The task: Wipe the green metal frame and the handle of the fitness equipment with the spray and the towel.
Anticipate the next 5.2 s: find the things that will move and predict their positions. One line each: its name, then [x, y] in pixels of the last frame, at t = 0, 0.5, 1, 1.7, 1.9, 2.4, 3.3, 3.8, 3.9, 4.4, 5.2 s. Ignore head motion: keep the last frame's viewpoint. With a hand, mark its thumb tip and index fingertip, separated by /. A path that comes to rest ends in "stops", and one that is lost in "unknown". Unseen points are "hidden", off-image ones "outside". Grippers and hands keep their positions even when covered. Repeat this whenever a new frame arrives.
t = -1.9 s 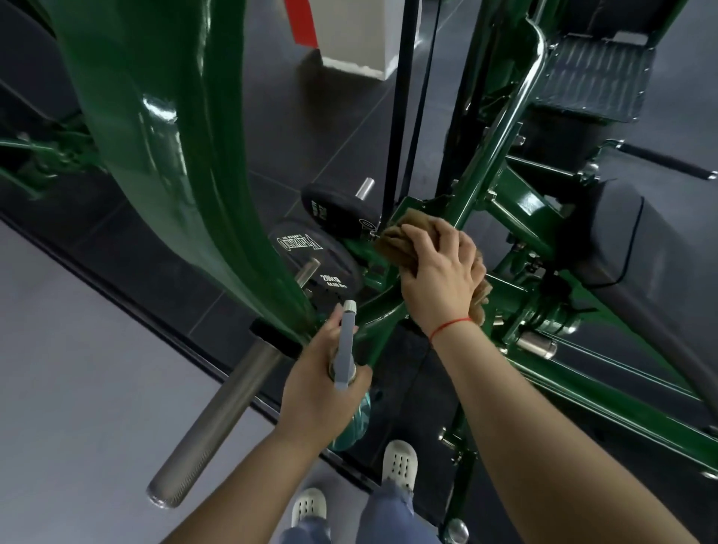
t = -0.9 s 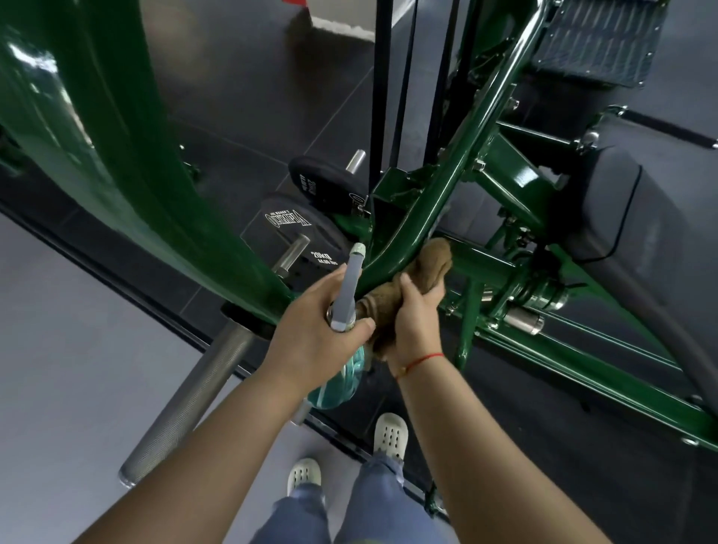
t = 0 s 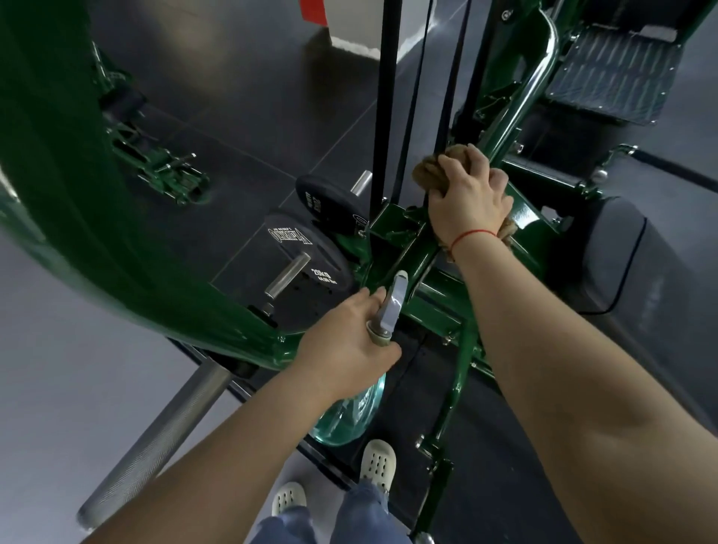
teal spray bottle: [361, 376] [362, 375] [350, 371] [350, 370] [349, 369] [349, 372] [350, 377] [309, 423] [285, 446] [211, 480] [186, 454]
brown towel: [458, 191] [441, 237] [393, 204] [418, 236] [430, 267] [466, 232] [422, 327] [411, 329] [403, 340] [351, 403] [311, 348]
left hand: [393, 343]/[380, 315] [393, 335]/[398, 310] [377, 333]/[356, 329] [385, 328]/[365, 325] [386, 329]/[371, 313] [379, 335]/[342, 337] [382, 338]/[351, 341] [346, 388]/[315, 392] [325, 408]/[293, 416] [242, 447]/[247, 425] [214, 442]/[213, 437]
right hand: [435, 192]/[438, 161] [389, 232]/[379, 220] [353, 237]/[350, 233] [413, 247]/[401, 215] [423, 279]/[445, 241] [461, 224]/[485, 214] [427, 275]/[412, 282] [423, 299]/[408, 307] [415, 310]/[396, 318] [369, 365]/[361, 366] [294, 346]/[308, 320]

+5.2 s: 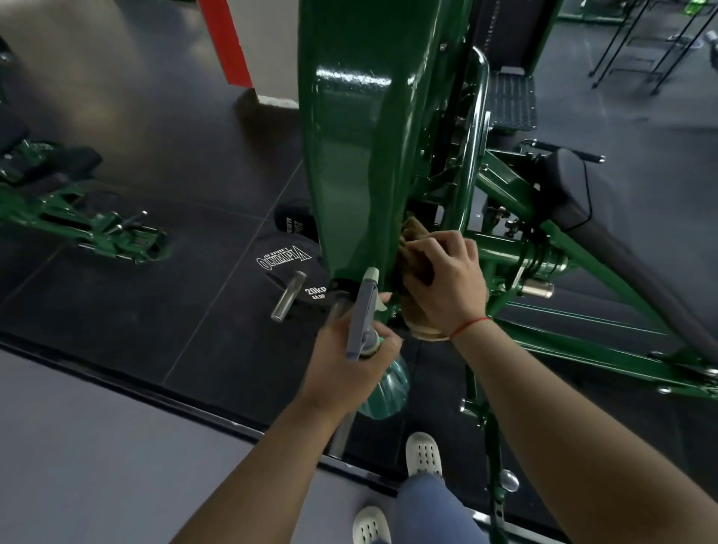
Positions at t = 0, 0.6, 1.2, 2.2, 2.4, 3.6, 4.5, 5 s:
teal spray bottle: [374, 357] [373, 356] [372, 355] [373, 353] [375, 353] [461, 373] [490, 292] [494, 258]
brown towel: [421, 271] [423, 268] [445, 281] [411, 319] [411, 326] [566, 354] [536, 247] [495, 240]
left hand: [395, 337]/[395, 332] [392, 335]/[390, 329] [391, 333]/[382, 319] [391, 330]/[387, 330] [397, 331]/[390, 333] [490, 353]/[486, 336] [495, 275]/[495, 272] [499, 239]/[491, 241]
right hand: [405, 275]/[411, 250] [411, 280]/[434, 255] [458, 254]/[473, 256] [435, 275]/[408, 275] [425, 287]/[396, 297] [580, 301]/[554, 325] [535, 215]/[534, 222] [456, 236]/[456, 217]

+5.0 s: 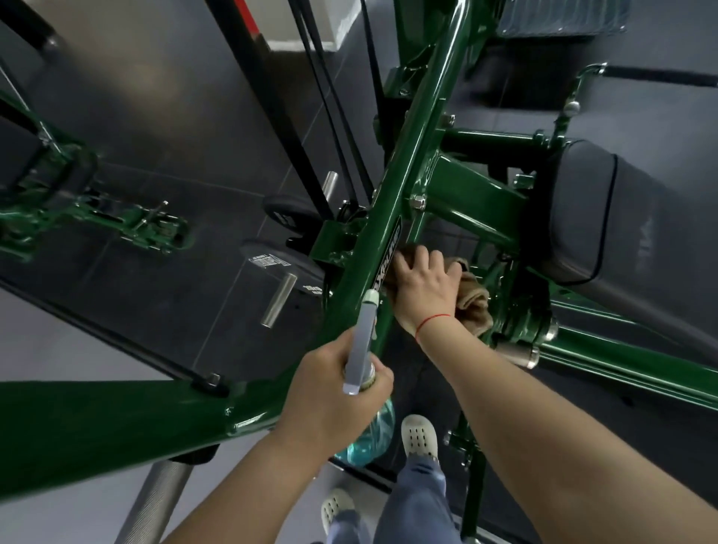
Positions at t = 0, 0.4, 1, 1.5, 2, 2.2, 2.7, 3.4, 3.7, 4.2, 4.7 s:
teal spray bottle: [363, 398] [358, 355] [356, 348] [346, 349] stops
brown towel: [451, 292] [452, 300] [446, 286] [443, 284] [452, 289] [454, 297] [469, 305] [452, 331] [443, 327] [428, 320] [466, 217]
left hand: [381, 363]/[371, 363] [395, 325]/[376, 291] [365, 309]/[380, 313] [350, 291]/[381, 325] [357, 299]/[382, 331] [352, 299]/[380, 329] [355, 305]/[377, 323] [358, 309]/[376, 335] unknown
right hand: [395, 288]/[401, 256] [428, 320]/[407, 298] [420, 305]/[402, 293] [396, 322]/[373, 308] [389, 258]/[397, 251] [410, 257]/[435, 266] [435, 327]/[432, 282] [471, 336]/[464, 344] unknown

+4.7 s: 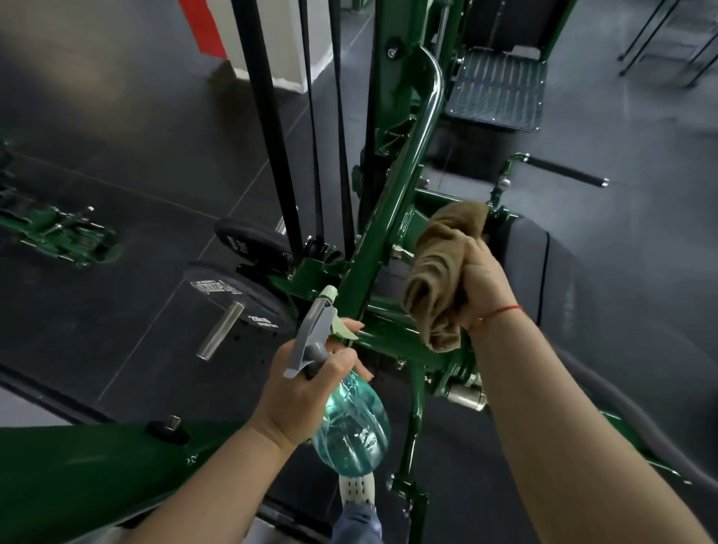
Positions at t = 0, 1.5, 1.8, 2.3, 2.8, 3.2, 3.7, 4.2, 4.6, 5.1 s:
teal spray bottle: [342, 395] [341, 393] [342, 393] [342, 397] [343, 398] [345, 398] [343, 396] [341, 401] [316, 442] outside
brown towel: [442, 273] [418, 246] [423, 268] [408, 231] [384, 296] [386, 306] [385, 308] [377, 326] [385, 404] outside
left hand: [352, 351]/[368, 367] [349, 348]/[363, 364] [348, 344]/[363, 366] [350, 348]/[364, 370] [353, 351]/[323, 394] [351, 355]/[366, 378] [352, 348]/[365, 372] [352, 353]/[364, 369] [335, 389]/[353, 406] outside
right hand: [446, 231]/[442, 229] [422, 202]/[419, 210] [418, 219]/[414, 226] [407, 189]/[418, 177] [372, 260]/[385, 247] [390, 279]/[394, 264] [396, 264]/[376, 283] [375, 293]/[360, 316] [370, 341]/[357, 357] outside/[296, 522]

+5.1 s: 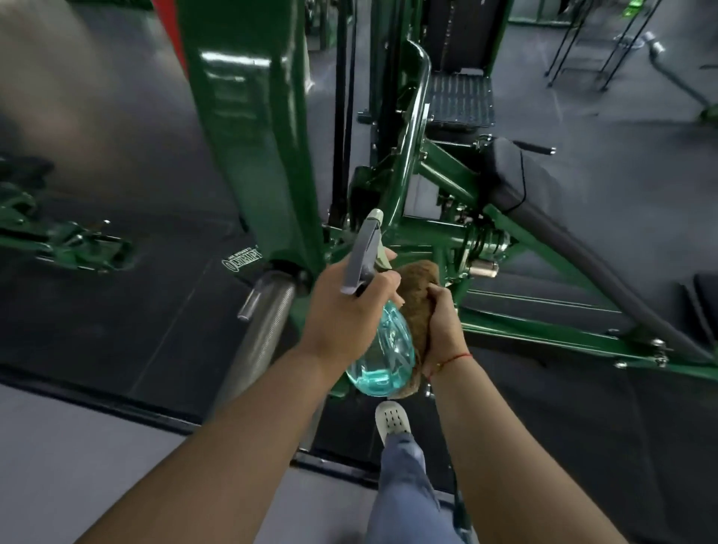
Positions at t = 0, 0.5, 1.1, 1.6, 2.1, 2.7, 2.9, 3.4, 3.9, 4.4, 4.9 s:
teal spray bottle: [378, 320] [307, 478] [254, 501] [78, 539] outside [44, 388] [117, 367] [217, 335] [208, 332] [203, 335] [230, 314]
brown towel: [416, 314] [369, 415] [332, 439] [293, 434] [163, 477] [212, 376] [234, 371] [246, 382] [236, 383] [264, 346] [295, 332]
left hand: [392, 272]/[399, 294] [324, 411]/[315, 409] [287, 451]/[276, 425] [118, 484]/[129, 455] outside [78, 395]/[97, 358] [131, 376]/[173, 324] [226, 344]/[229, 330] [212, 339]/[216, 331] [218, 343]/[220, 332] [242, 320]/[252, 309]
right hand: [424, 286]/[398, 297] [376, 389]/[339, 398] [345, 385]/[318, 402] [315, 381]/[298, 395] [176, 419]/[192, 441] [222, 344]/[239, 358] [251, 342]/[255, 345] [270, 364]/[277, 378] [257, 370]/[265, 390] [281, 335]/[297, 339] [310, 326]/[329, 333]

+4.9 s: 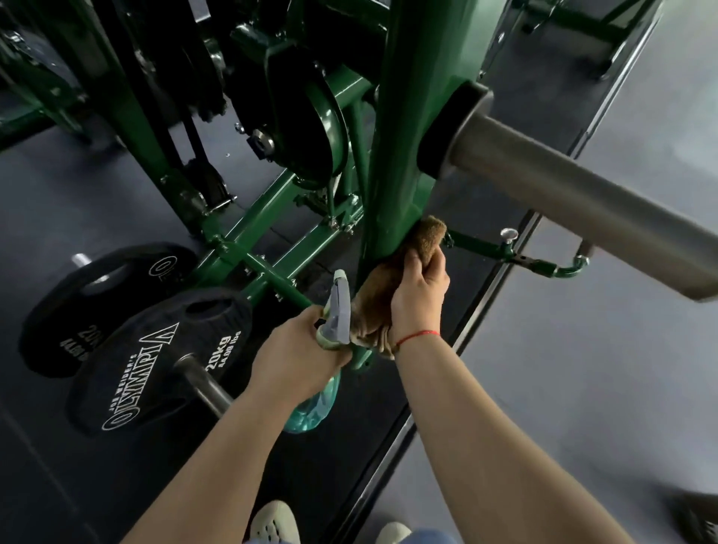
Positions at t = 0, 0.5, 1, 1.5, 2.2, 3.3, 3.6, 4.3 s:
teal spray bottle: [323, 365] [330, 344] [334, 357] [310, 349] [307, 361] [320, 390] [322, 392] [314, 388]
brown towel: [393, 286] [423, 244] [410, 268] [400, 257] [389, 245] [383, 332] [399, 326] [381, 335]
left hand: [348, 345]/[335, 325] [353, 333]/[346, 321] [361, 349]/[353, 327] [341, 335]/[340, 312] [336, 345]/[332, 320] [344, 378]/[340, 350] [344, 383]/[343, 365] [335, 379]/[332, 364]
right hand: [412, 251]/[422, 240] [418, 246]/[438, 225] [409, 268]/[427, 240] [392, 273]/[400, 246] [348, 252]/[330, 222] [369, 341]/[352, 334] [402, 324]/[410, 308] [387, 313]/[385, 309]

